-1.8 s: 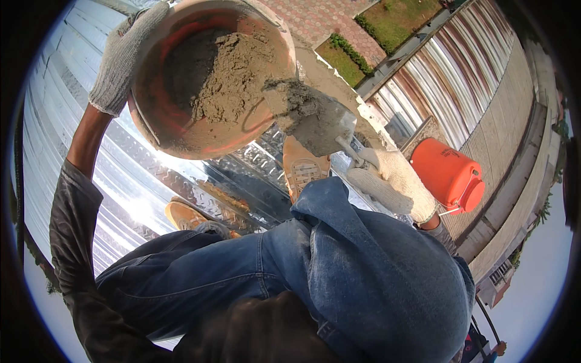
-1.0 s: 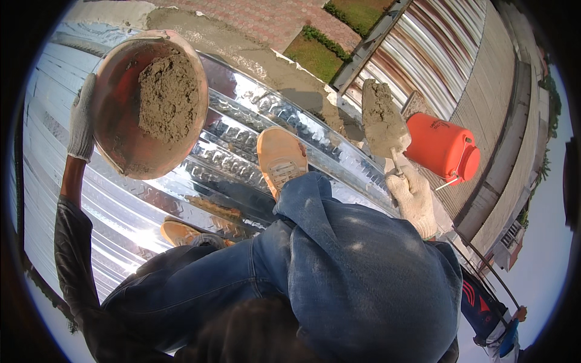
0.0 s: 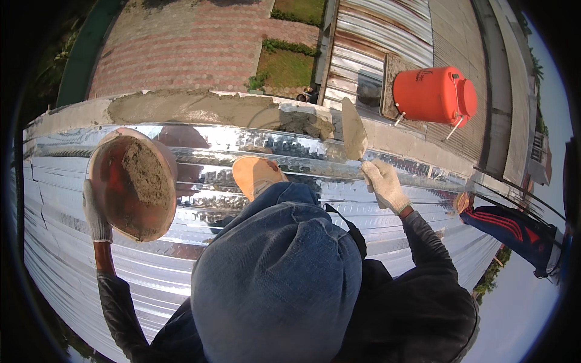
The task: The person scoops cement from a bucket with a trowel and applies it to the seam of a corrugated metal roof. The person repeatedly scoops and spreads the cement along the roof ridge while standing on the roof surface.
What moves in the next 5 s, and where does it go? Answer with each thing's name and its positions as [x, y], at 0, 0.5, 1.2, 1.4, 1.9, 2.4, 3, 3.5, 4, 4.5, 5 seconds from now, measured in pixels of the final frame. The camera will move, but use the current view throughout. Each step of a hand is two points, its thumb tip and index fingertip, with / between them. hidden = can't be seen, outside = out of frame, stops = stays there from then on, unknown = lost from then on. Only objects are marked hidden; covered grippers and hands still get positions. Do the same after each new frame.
orange cement bucket: [133, 184] [130, 186] [131, 189] [131, 185] [132, 184] [133, 184] [134, 184] [132, 184] [147, 180] [165, 175] [162, 178]
pointed metal trowel: [355, 136] [307, 132] [282, 122] [301, 119] [354, 137] [312, 127] [329, 125] [312, 155] [310, 147] [205, 127] [202, 175]
left hand: [87, 185]/[96, 177] [85, 186]/[95, 179] [85, 188]/[94, 182] [86, 186]/[95, 179] [88, 187]/[96, 179] [87, 184]/[97, 178] [88, 185]/[97, 180] [86, 185]/[94, 178] [90, 181]/[93, 172] [126, 145]/[134, 152] [115, 153]/[129, 155]
right hand: [364, 164]/[364, 173] [310, 153]/[308, 171] [302, 144]/[315, 149] [324, 128]/[337, 128] [376, 149]/[386, 149] [337, 141]/[351, 138] [354, 131]/[364, 126] [342, 168]/[351, 166] [337, 159]/[344, 165] [248, 146]/[252, 132] [233, 194]/[240, 177]

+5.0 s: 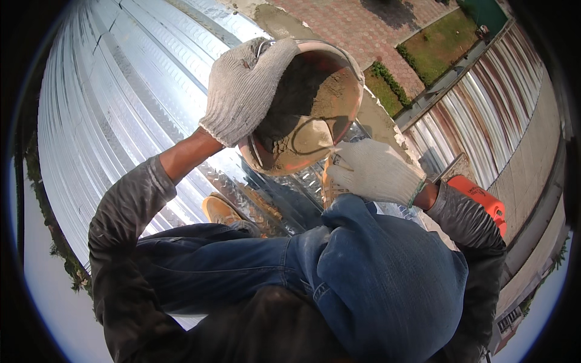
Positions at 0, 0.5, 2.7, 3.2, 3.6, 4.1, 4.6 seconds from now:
orange cement bucket: [300, 107] [286, 96] hidden hidden hidden [243, 87] [235, 85]
pointed metal trowel: [317, 134] [314, 97] [312, 137] [317, 131] [312, 140] [401, 169] [405, 179]
left hand: [288, 45]/[279, 58] [270, 31]/[267, 38] unknown
right hand: [334, 173]/[343, 163] [344, 142]/[342, 127] [355, 154]/[343, 159] [348, 160]/[355, 149] [340, 177]/[348, 177] [403, 216]/[409, 217] [397, 203]/[406, 199]

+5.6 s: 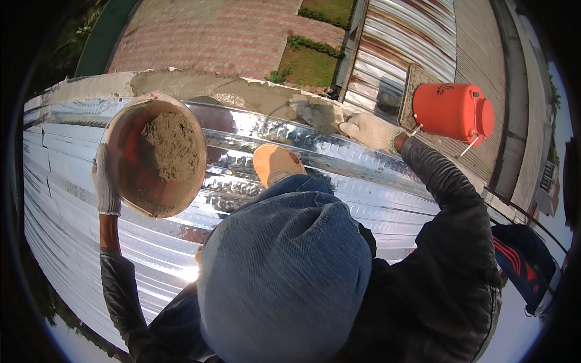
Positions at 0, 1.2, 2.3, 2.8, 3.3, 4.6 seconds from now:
orange cement bucket: [155, 155] [155, 155] [152, 157] [155, 158] [174, 144] [194, 151]
pointed metal trowel: [322, 115] [352, 138] [365, 130] [370, 130] [218, 141] [253, 132]
left hand: [101, 150]/[110, 145] [101, 153]/[109, 148] [101, 156]/[109, 151] [102, 153]/[110, 147] [114, 136]/[124, 138] [171, 105]/[176, 97]
right hand: [341, 126]/[357, 135] [365, 159]/[372, 170] [389, 138]/[403, 138] [392, 157]/[395, 159] [268, 140]/[256, 127] [307, 157]/[311, 137]

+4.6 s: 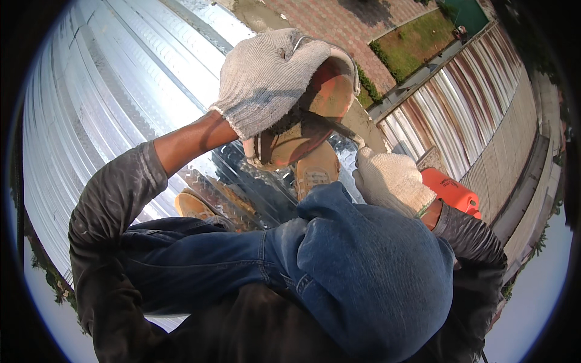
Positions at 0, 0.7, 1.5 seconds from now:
orange cement bucket: [298, 104] [291, 94] [197, 84]
pointed metal trowel: [329, 124] [288, 136] [366, 115]
left hand: [323, 53]/[315, 49] [290, 33]/[282, 38] [158, 37]/[164, 43]
right hand: [361, 175]/[370, 162] [319, 181]/[324, 186] [365, 168]/[373, 164]

